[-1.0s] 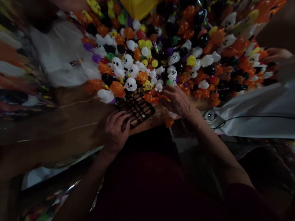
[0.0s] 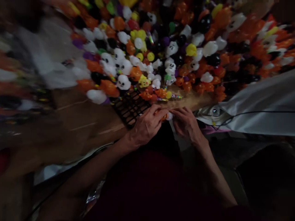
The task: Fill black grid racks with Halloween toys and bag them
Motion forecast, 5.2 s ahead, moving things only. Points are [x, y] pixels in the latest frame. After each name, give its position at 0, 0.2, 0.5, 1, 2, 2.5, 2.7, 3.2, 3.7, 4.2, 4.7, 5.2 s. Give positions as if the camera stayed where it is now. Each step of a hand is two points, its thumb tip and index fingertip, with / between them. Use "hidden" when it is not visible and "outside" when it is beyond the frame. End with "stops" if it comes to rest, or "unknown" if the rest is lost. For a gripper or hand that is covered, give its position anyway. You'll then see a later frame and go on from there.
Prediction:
black grid rack: [131, 109] [131, 109] [126, 111] [128, 114] [137, 104] [134, 111] [137, 108] [136, 108] [131, 112] [131, 117] [128, 116] [130, 118]
orange pumpkin toy with white collar: [166, 116] [147, 126] [125, 114] [109, 99] [102, 107] [104, 104] stops
white ghost toy with green collar: [170, 68] [170, 68] [170, 68] [170, 68] [170, 68] [170, 68] [171, 70] [165, 81] [131, 100] [128, 103] [130, 100] [128, 103]
left hand: [158, 119]/[168, 112] [144, 124]/[158, 118] [110, 122]/[114, 111] [117, 112]/[118, 109] unknown
right hand: [173, 120]/[165, 113] [158, 126]/[151, 123] [134, 123]/[135, 120] [115, 107]/[118, 108] [114, 111]/[116, 113] [150, 96]/[149, 95] [167, 86]/[171, 88] [148, 93]/[150, 92] [128, 103]/[129, 108] [130, 106]/[128, 108] [128, 105]/[128, 108] [125, 105]/[127, 108]

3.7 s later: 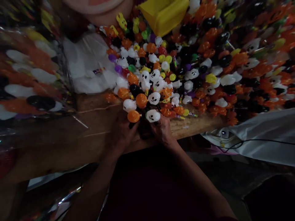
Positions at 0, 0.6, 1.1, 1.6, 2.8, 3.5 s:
black grid rack: [145, 125] [146, 130] [143, 128] [145, 131] [144, 127] [153, 127]
white ghost toy with green collar: [153, 115] [151, 119] [151, 116] [145, 118] [147, 113] [119, 111]
left hand: [138, 120]/[136, 116] [139, 121]/[138, 120] [139, 120]/[136, 117] [140, 120]/[135, 119] [138, 119]/[136, 120] [143, 119]/[137, 122]
right hand: [149, 117]/[148, 122] [150, 120]/[148, 122] [147, 119]/[147, 122] [145, 119]/[145, 121] [143, 119]/[144, 122] [182, 123]/[180, 122]

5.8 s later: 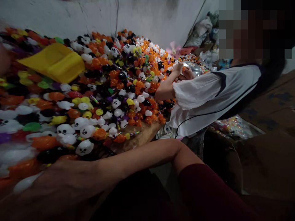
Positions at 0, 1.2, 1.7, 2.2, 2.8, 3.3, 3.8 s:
orange toy with candy tube: hidden hidden hidden [149, 123] [151, 126] [154, 136] [156, 147]
black toy with candy tube: hidden hidden [167, 107] [169, 112] [162, 115] [167, 120] [169, 138]

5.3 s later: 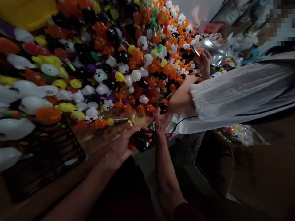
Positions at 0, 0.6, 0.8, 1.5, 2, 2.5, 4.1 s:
orange toy with candy tube: [132, 141] [103, 151] [91, 163] [46, 189] [16, 186] outside outside
black toy with candy tube: [142, 141] [111, 176] [97, 186] [51, 205] [12, 216] outside outside
small orange toy with candy tube: hidden [128, 139] [106, 150] [96, 153] [64, 141] [24, 139] hidden
left hand: [143, 127]/[142, 130] [118, 156]/[115, 147] [100, 167]/[102, 155] [64, 187]/[73, 170] [33, 183]/[20, 153] outside/[16, 169] outside

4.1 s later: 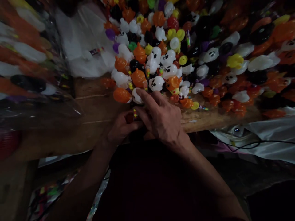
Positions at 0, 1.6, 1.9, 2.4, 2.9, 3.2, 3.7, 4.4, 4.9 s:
black grid rack: [154, 111] [154, 111] [154, 111] [154, 111] [154, 111] [153, 108] [145, 113] stops
orange toy with candy tube: [132, 116] [153, 120] [157, 135] [148, 125] [151, 131] [151, 129] [149, 133] [138, 135] [148, 142]
black toy with candy tube: [137, 133] [164, 141] [168, 139] [156, 137] [157, 145] [155, 146] [152, 148] [151, 148] [161, 145]
black cat toy with candy tube: hidden [184, 116] [180, 112] [184, 107] stops
orange pumpkin toy with yellow collar: [187, 103] [187, 103] [187, 103] [203, 97] [172, 101] [173, 103] [170, 96] [161, 96] [154, 94]
left hand: [148, 123]/[147, 118] [169, 120]/[160, 120] [172, 121]/[166, 119] [167, 125]/[159, 126] [168, 134]/[162, 132] [161, 130]/[159, 128] [156, 135]/[155, 135] [155, 136]/[153, 135] [163, 133]/[158, 126]
right hand: [139, 106]/[137, 92] [193, 126]/[190, 117] [189, 120]/[188, 115] [200, 110]/[197, 108] [177, 115]/[175, 120] [172, 118]/[170, 120] [158, 104]/[156, 106] [154, 105]/[154, 108] [150, 103]/[152, 106]

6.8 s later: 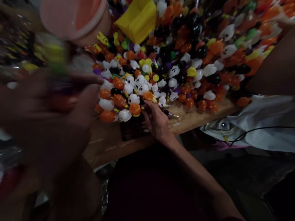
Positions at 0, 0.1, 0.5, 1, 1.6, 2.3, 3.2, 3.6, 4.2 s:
orange toy with candy tube: hidden hidden [136, 101] [138, 99] [139, 97] [137, 96] [136, 92] [134, 92] [134, 92]
black cat toy with candy tube: [167, 114] [167, 114] [167, 114] [167, 114] [162, 114] [158, 116] [155, 103] [149, 106] [145, 107]
right hand: [144, 112]/[141, 104] [143, 111]/[142, 104] [140, 109]/[137, 106] [180, 91]/[176, 91] [173, 114]/[170, 112] [168, 109]/[166, 111] [148, 111]/[150, 115] [146, 112]/[149, 115] [145, 114]/[147, 115]

